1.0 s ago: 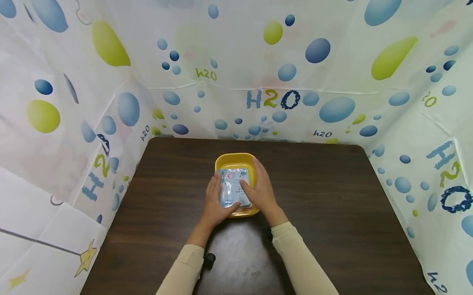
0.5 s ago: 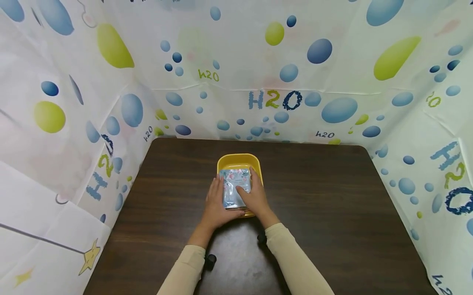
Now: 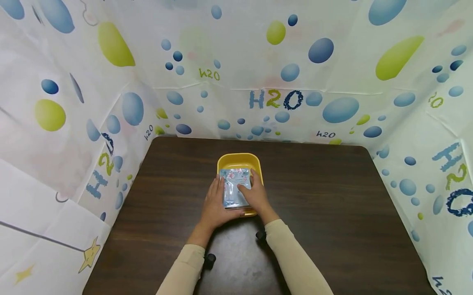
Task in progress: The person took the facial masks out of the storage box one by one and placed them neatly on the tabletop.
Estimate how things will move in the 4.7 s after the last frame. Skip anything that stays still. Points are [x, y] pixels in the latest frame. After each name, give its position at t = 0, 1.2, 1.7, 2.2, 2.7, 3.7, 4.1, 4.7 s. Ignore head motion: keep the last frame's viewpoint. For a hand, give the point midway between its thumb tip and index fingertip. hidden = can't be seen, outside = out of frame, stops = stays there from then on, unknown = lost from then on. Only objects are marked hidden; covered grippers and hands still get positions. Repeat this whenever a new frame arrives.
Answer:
blue floral facial mask packet: [236, 188] [236, 187] [237, 185] [237, 183] [241, 181] [254, 161] [263, 154] [277, 154]
right hand: [239, 176] [236, 180] [236, 179] [239, 177] [240, 175] [255, 156] [264, 150] [280, 149]

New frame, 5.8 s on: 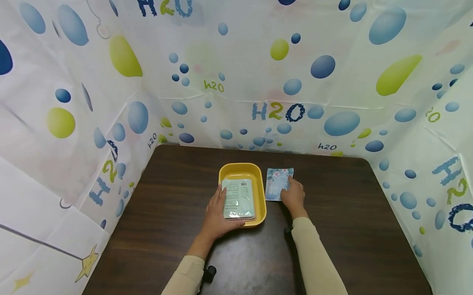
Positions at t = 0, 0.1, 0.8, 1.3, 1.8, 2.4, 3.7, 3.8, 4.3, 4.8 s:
right hand: [282, 183] [282, 184] [282, 186] [282, 187] [283, 187] [286, 185] [292, 174] [291, 173] [288, 166] [279, 163]

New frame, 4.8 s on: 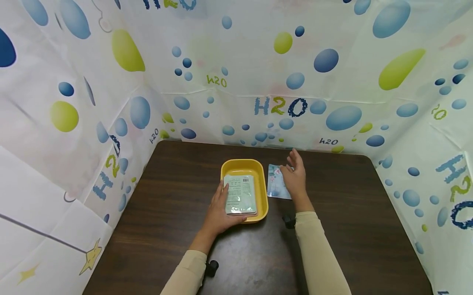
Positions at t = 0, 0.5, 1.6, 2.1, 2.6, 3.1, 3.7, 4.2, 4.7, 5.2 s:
right hand: [282, 157] [269, 158] [249, 172] [245, 179] [244, 179] [245, 178] [244, 179] [246, 178] [243, 179] [237, 182]

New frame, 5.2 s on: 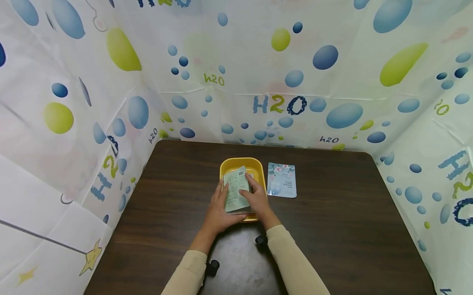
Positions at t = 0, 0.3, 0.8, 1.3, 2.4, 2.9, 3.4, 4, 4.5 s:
pale green facial mask packet: [236, 188] [237, 186] [239, 187] [240, 187] [249, 179] [251, 174] [259, 168] [268, 164] [278, 162]
right hand: [236, 181] [238, 180] [242, 179] [242, 181] [251, 173] [254, 168] [262, 162] [272, 158] [282, 157]

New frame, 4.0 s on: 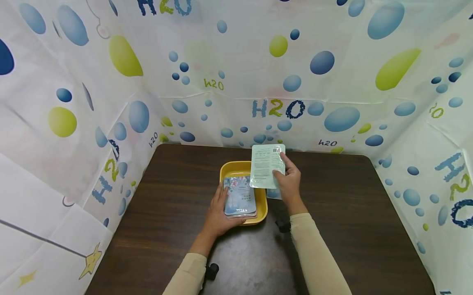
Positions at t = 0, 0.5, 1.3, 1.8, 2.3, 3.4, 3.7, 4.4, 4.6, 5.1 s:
pale green facial mask packet: [268, 166] [277, 164] [292, 163] [301, 165] [308, 174] [311, 186] stops
right hand: [271, 161] [281, 160] [297, 158] [306, 160] [314, 169] [314, 185] [313, 185] [314, 183] [318, 182] [325, 180]

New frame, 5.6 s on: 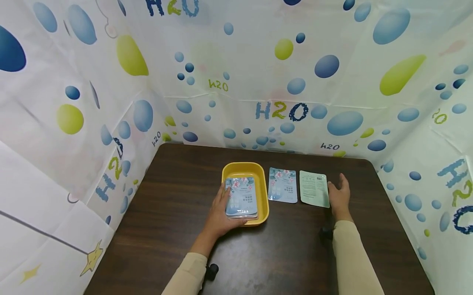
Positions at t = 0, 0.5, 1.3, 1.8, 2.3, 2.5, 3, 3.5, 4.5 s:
right hand: [331, 178] [330, 174] [325, 164] [316, 158] [299, 157] [290, 159] [270, 161] [255, 168] [246, 180]

